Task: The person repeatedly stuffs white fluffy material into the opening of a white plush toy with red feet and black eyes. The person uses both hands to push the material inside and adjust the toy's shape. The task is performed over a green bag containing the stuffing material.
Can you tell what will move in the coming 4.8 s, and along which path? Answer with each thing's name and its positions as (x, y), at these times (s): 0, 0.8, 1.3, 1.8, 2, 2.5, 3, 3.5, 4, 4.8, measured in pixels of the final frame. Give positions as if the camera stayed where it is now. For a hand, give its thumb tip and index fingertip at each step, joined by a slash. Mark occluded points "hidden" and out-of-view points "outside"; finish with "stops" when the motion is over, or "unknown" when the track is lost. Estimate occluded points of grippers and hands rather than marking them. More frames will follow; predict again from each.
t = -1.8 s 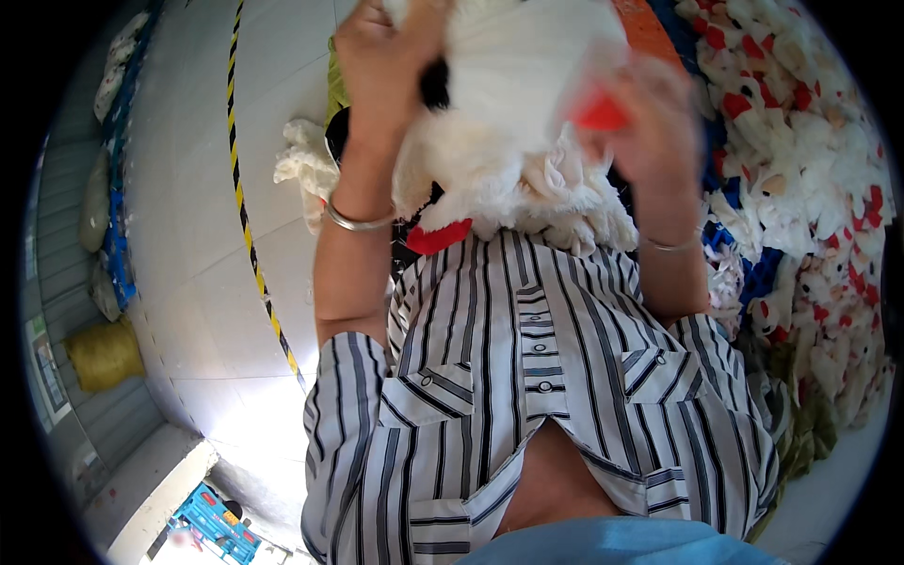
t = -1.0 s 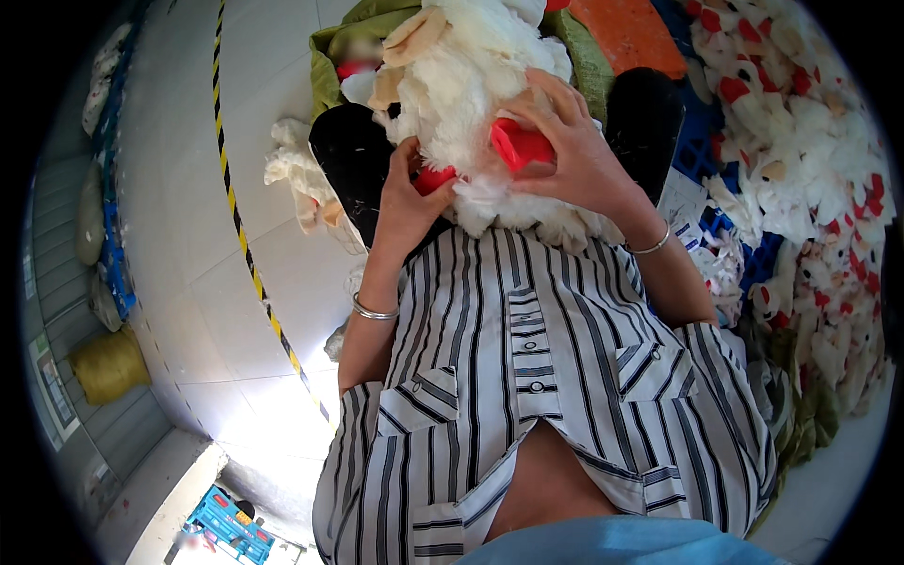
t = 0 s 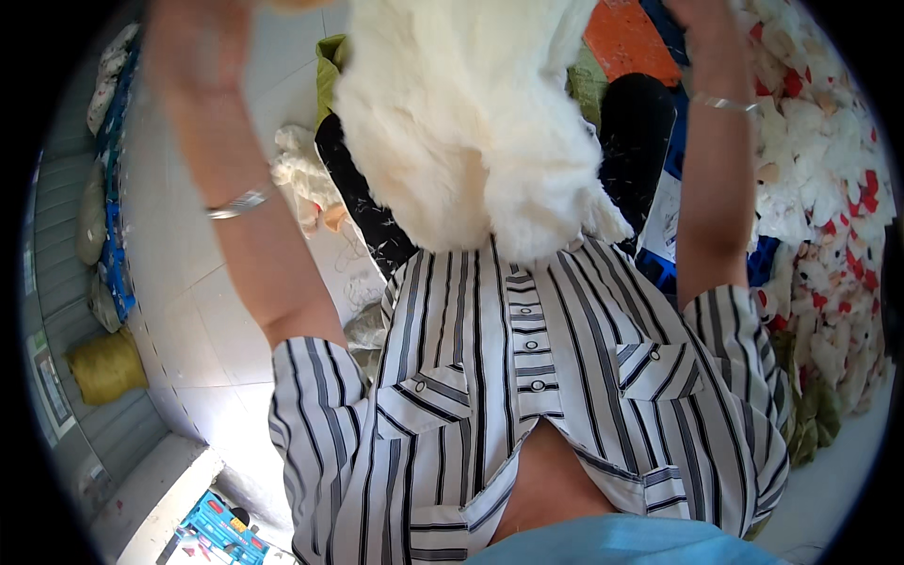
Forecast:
white plush toy skin with red feet: (466, 113) (474, 112) (458, 141) (456, 141) (452, 141) hidden hidden hidden hidden hidden
white plush toy skin with red feet: (547, 195) (547, 195) (547, 195) (547, 195) (547, 195) (547, 195) (477, 147) (470, 157) (464, 168) (486, 151)
left hand: outside (411, 182)/(411, 170) (513, 288)/(477, 261) (507, 245)/(504, 233) (504, 255)/(507, 241) (475, 211)/(484, 211) (413, 163)/(437, 130) (385, 130)/(387, 91) (329, 84)/(352, 62) (441, 94)/(376, 48)
right hand: outside (561, 132)/(553, 129) (506, 146)/(508, 151) (572, 75)/(566, 91) (507, 115)/(531, 121) (594, 57)/(581, 46) (532, 208)/(500, 191) (539, 100)/(528, 74) (490, 117)/(485, 107) (411, 28)/(406, 33)

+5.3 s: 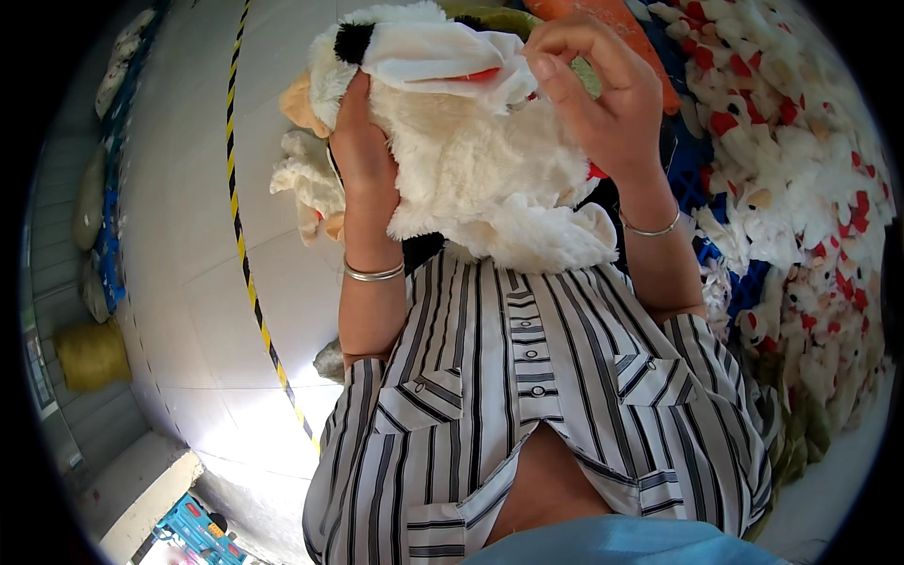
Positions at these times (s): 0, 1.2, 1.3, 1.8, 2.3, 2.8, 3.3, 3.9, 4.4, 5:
white plush toy skin with red feet: (466, 155) (459, 155) (460, 155) (474, 159) (481, 155) (486, 168) (497, 101) (496, 139) (482, 77) (482, 143)
left hand: (366, 75)/(392, 55) (379, 82)/(407, 57) (380, 82)/(409, 57) (399, 91)/(422, 73) (403, 86)/(433, 69) (421, 131)/(438, 99) outside (475, 130)/(450, 92) (186, 86)/(205, 55) (458, 184)/(452, 174)
right hand: (548, 63)/(537, 51) (510, 110)/(517, 94) (508, 109)/(515, 92) (528, 88)/(546, 79) (530, 94)/(531, 71) (523, 86)/(504, 64) outside (516, 109)/(513, 82) (740, 34)/(731, 16) (528, 139)/(541, 172)

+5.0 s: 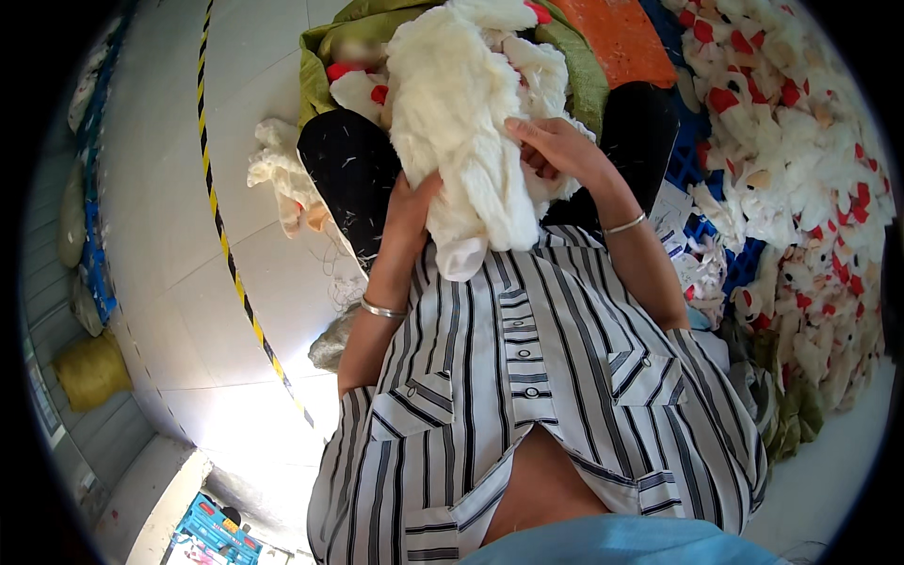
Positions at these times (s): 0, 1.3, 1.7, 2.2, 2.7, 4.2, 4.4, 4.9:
white plush toy skin with red feet: (459, 127) (472, 155) (485, 141) (465, 132) (472, 164) hidden hidden hidden
white plush toy skin with red feet: hidden hidden hidden hidden hidden (476, 140) (473, 129) (467, 115)
left hand: (437, 171)/(431, 160) (389, 259)/(396, 259) (428, 195)/(418, 174) (515, 191)/(515, 173) (590, 315)/(603, 294) (438, 140)/(428, 112) (400, 116)/(391, 92) (396, 142)/(389, 93)
right hand: (508, 121)/(523, 153) (583, 263)/(578, 233) (585, 157)/(592, 146) (577, 222)/(601, 218) (493, 163)/(512, 171) (559, 121)/(556, 135) (592, 103)/(570, 113) (583, 81)/(530, 84)

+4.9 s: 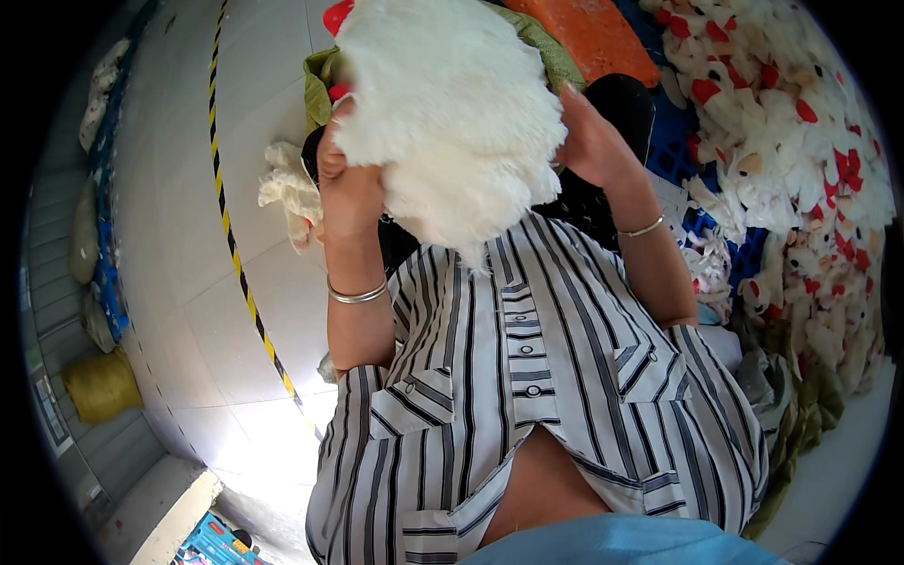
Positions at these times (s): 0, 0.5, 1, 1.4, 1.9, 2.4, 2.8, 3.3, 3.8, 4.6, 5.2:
white plush toy skin with red feet: (452, 120) (499, 176) (418, 166) (428, 168) (493, 139) (491, 119) (464, 164) (480, 175) (472, 174) (446, 135) (448, 161)
left hand: (385, 151)/(375, 104) (443, 158)/(421, 79) (349, 127)/(341, 98) (344, 121)/(341, 91) (351, 122)/(351, 97) unknown
right hand: (561, 77)/(512, 87) (492, 120)/(490, 85) (508, 221)/(495, 222) (483, 158)/(486, 78) (659, 39)/(645, 18) unknown

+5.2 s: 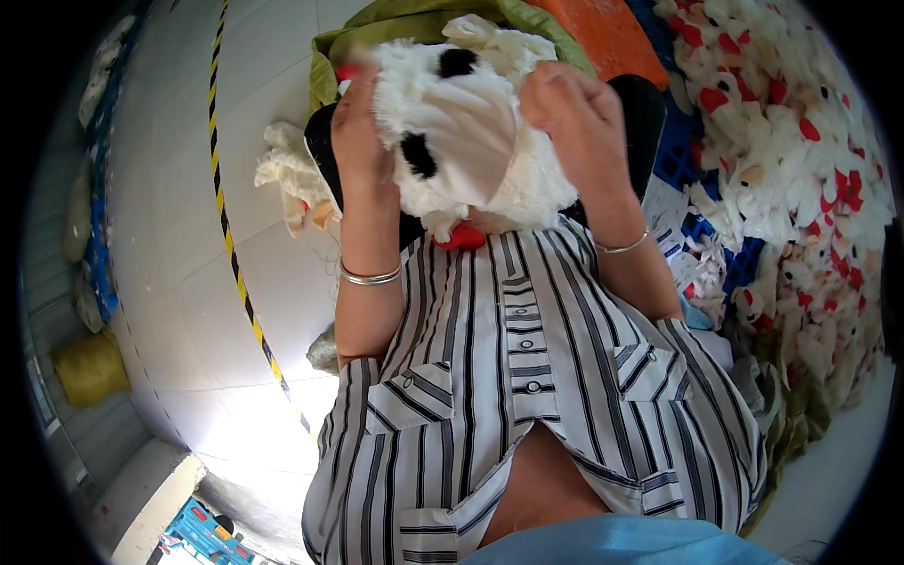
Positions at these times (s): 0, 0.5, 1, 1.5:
white plush toy skin with red feet: (466, 141) (449, 141) (442, 141) (468, 140)
left hand: (374, 68)/(396, 62) (343, 77)/(371, 60) (355, 78)/(380, 56) (402, 58)/(430, 66)
right hand: (522, 82)/(521, 115) (501, 120)/(492, 104) (474, 171)/(453, 139) (474, 175)/(461, 174)

